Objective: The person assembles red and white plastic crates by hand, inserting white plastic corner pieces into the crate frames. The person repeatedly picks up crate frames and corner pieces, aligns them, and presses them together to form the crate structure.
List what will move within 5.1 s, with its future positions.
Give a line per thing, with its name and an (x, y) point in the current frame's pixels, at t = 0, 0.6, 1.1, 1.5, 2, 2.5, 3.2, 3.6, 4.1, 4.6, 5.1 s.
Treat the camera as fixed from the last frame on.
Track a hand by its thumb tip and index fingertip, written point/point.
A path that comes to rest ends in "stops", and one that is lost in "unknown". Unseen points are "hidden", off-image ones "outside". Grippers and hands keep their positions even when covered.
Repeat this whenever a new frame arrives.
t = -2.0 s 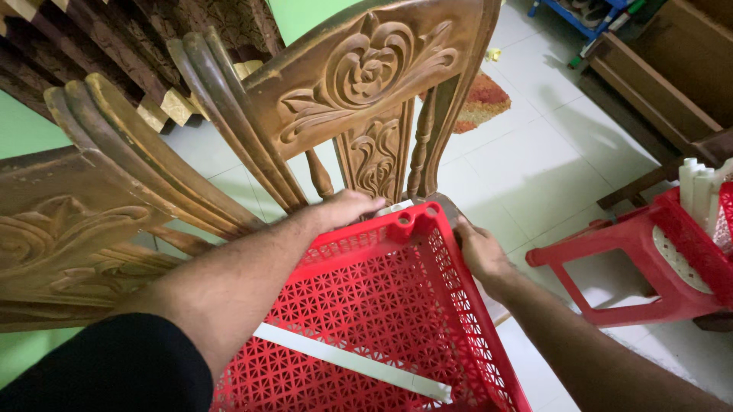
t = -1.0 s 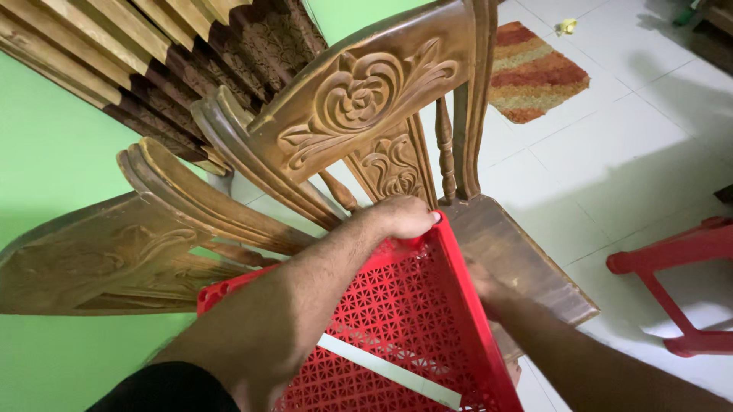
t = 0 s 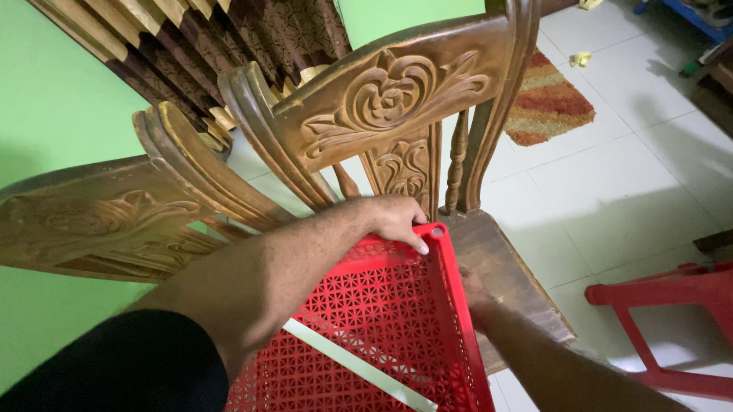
red perforated crate tray: (344, 343) (335, 346) (327, 350) (334, 346) (331, 347) (333, 340) (320, 356) (318, 357) (329, 358) (319, 355) (319, 355)
white lattice crate side panel: hidden hidden hidden hidden hidden hidden (448, 243) (445, 265) (445, 265) (445, 281) (444, 264)
left hand: (427, 258)/(421, 242) (416, 268)/(411, 235) (416, 258)/(412, 244) (422, 254)/(417, 243) (413, 262)/(412, 250) (414, 251)/(415, 237) (402, 261)/(391, 245) (377, 273)/(362, 244) (321, 308)/(285, 263) (339, 327)/(292, 288) (307, 342)/(263, 314)
right hand: (440, 280)/(445, 266) (444, 265)/(426, 266) (456, 263)/(431, 268) (463, 262)/(432, 276) (468, 258)/(433, 283) (467, 255)/(458, 292) (456, 248)/(459, 261) (422, 308)/(435, 296) (437, 329)/(456, 299) (445, 312)/(454, 298) (443, 292)/(444, 285)

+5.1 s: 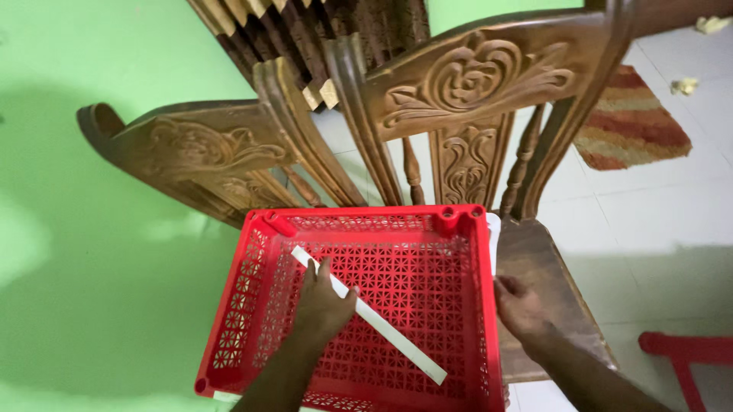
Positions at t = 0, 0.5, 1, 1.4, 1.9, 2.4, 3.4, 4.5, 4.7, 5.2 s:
red perforated crate tray: (355, 307) (355, 296) (349, 290) (350, 283) (364, 274) (364, 273) (361, 279) stops
left hand: (354, 290)/(322, 257) (236, 243)/(221, 235) (258, 223)/(263, 212) (256, 211)/(260, 198) (261, 217)/(267, 204) (261, 216)/(267, 203) (265, 218)/(274, 204) (267, 210)/(267, 214) (266, 208)/(266, 215) (265, 218)/(274, 208)
right hand: (489, 281)/(490, 278) (364, 216)/(373, 204) (246, 216)/(247, 202) (229, 208)/(246, 193) (227, 217)/(254, 201) (236, 217)/(255, 199) (235, 215)/(257, 209) (236, 211)/(261, 211) (234, 209)/(258, 210) (228, 215)/(255, 201)

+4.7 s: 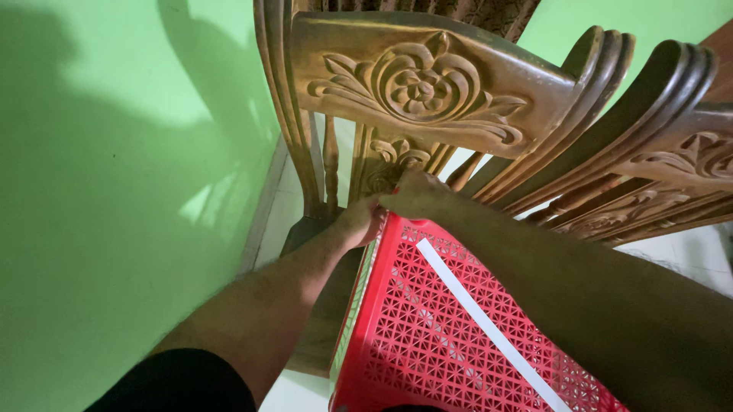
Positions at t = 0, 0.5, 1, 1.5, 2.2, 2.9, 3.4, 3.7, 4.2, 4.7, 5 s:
red perforated crate tray: (490, 323) (494, 329) (507, 337) (508, 331) (511, 328) (526, 347) (557, 365) (562, 373) (566, 383) (571, 384) (572, 394)
left hand: (385, 197)/(387, 207) (394, 215)/(400, 203) (401, 226)/(412, 199) (390, 228)/(411, 202) (391, 214)/(408, 199) (425, 226)/(429, 210) (435, 238)/(444, 220) (437, 240)/(446, 221) (449, 241)/(425, 214) (442, 366)/(421, 347) (434, 388)/(413, 367)
right hand: (385, 202)/(409, 211) (381, 209)/(406, 197) (444, 229)/(447, 223) (441, 222)/(445, 214) (441, 223)/(441, 201) (671, 379)/(666, 389) (722, 396)/(698, 389) (727, 405)/(706, 401) (722, 408)/(699, 402) outside outside

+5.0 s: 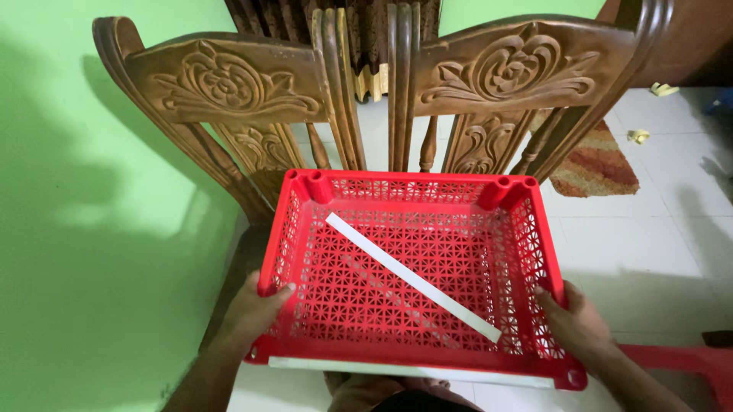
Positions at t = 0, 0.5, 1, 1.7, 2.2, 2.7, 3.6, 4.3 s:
red perforated crate tray: (412, 277) (417, 283) (404, 299) (415, 310) (436, 316) (442, 309) (427, 308) (420, 291)
left hand: (290, 287)/(283, 280) (276, 303)/(274, 301) (266, 327)/(265, 316) (249, 339)/(253, 319) (236, 321)/(251, 306) (217, 275)/(237, 268) (222, 287)/(239, 264) (211, 332)/(230, 301)
right hand: (536, 289)/(544, 288) (543, 299)/(551, 306) (550, 334)/(553, 333) (580, 349)/(570, 349) (635, 336)/(613, 330) (692, 315)/(646, 307) (648, 363)/(612, 353) (650, 361)/(624, 338)

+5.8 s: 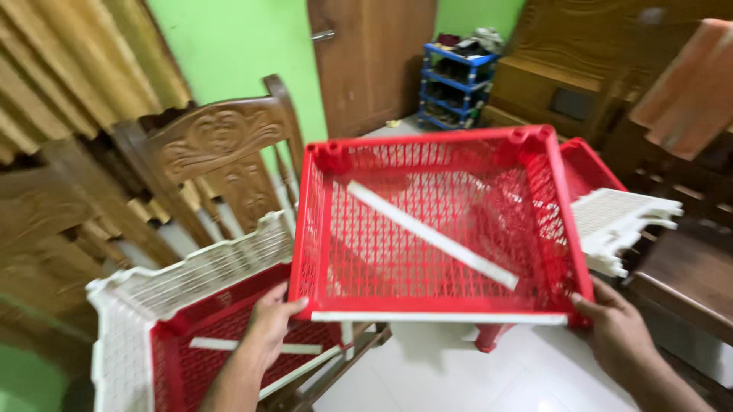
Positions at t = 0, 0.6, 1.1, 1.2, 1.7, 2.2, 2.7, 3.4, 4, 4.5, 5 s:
red perforated crate tray: (435, 229) (546, 301) (615, 258) (634, 258) (648, 246) (606, 228) (581, 202) (555, 194) (558, 193) (569, 185) (569, 185)
left hand: (305, 300)/(305, 285) (441, 302)/(434, 287) (515, 222)/(506, 221) (531, 225)/(523, 224) (588, 224)/(584, 227) (627, 205)/(616, 217) (608, 234)/(594, 226) (584, 226)/(570, 219) (587, 237)/(560, 242) (590, 228)/(561, 241) (541, 252)/(508, 263)
right hand: (577, 297)/(571, 278) outside/(726, 379) outside outside outside outside (713, 202)/(711, 192) (676, 197)/(667, 196) (662, 211)/(655, 214) (654, 207)/(645, 208) (608, 221)/(594, 221)

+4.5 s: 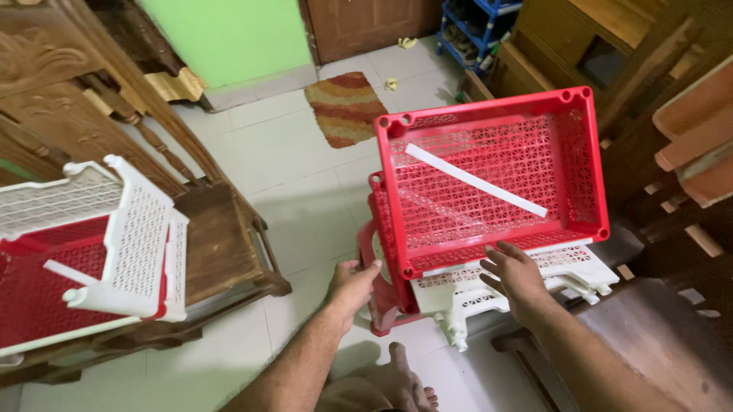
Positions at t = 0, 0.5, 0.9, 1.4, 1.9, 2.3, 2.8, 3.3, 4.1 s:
white lattice crate side panel: (137, 243) (137, 243) (137, 243) (137, 243) (137, 243) (137, 243) (135, 243) (145, 252) (153, 237)
left hand: (378, 264)/(361, 266) (246, 293)/(241, 287) (25, 356)/(55, 343) outside outside outside outside outside (131, 333)/(141, 342)
right hand: (490, 253)/(497, 246) (350, 274)/(367, 261) (147, 312)/(187, 290) outside/(8, 296) outside (19, 238)/(45, 236) (57, 256)/(85, 250) (70, 291)/(111, 282) (93, 285)/(98, 299)

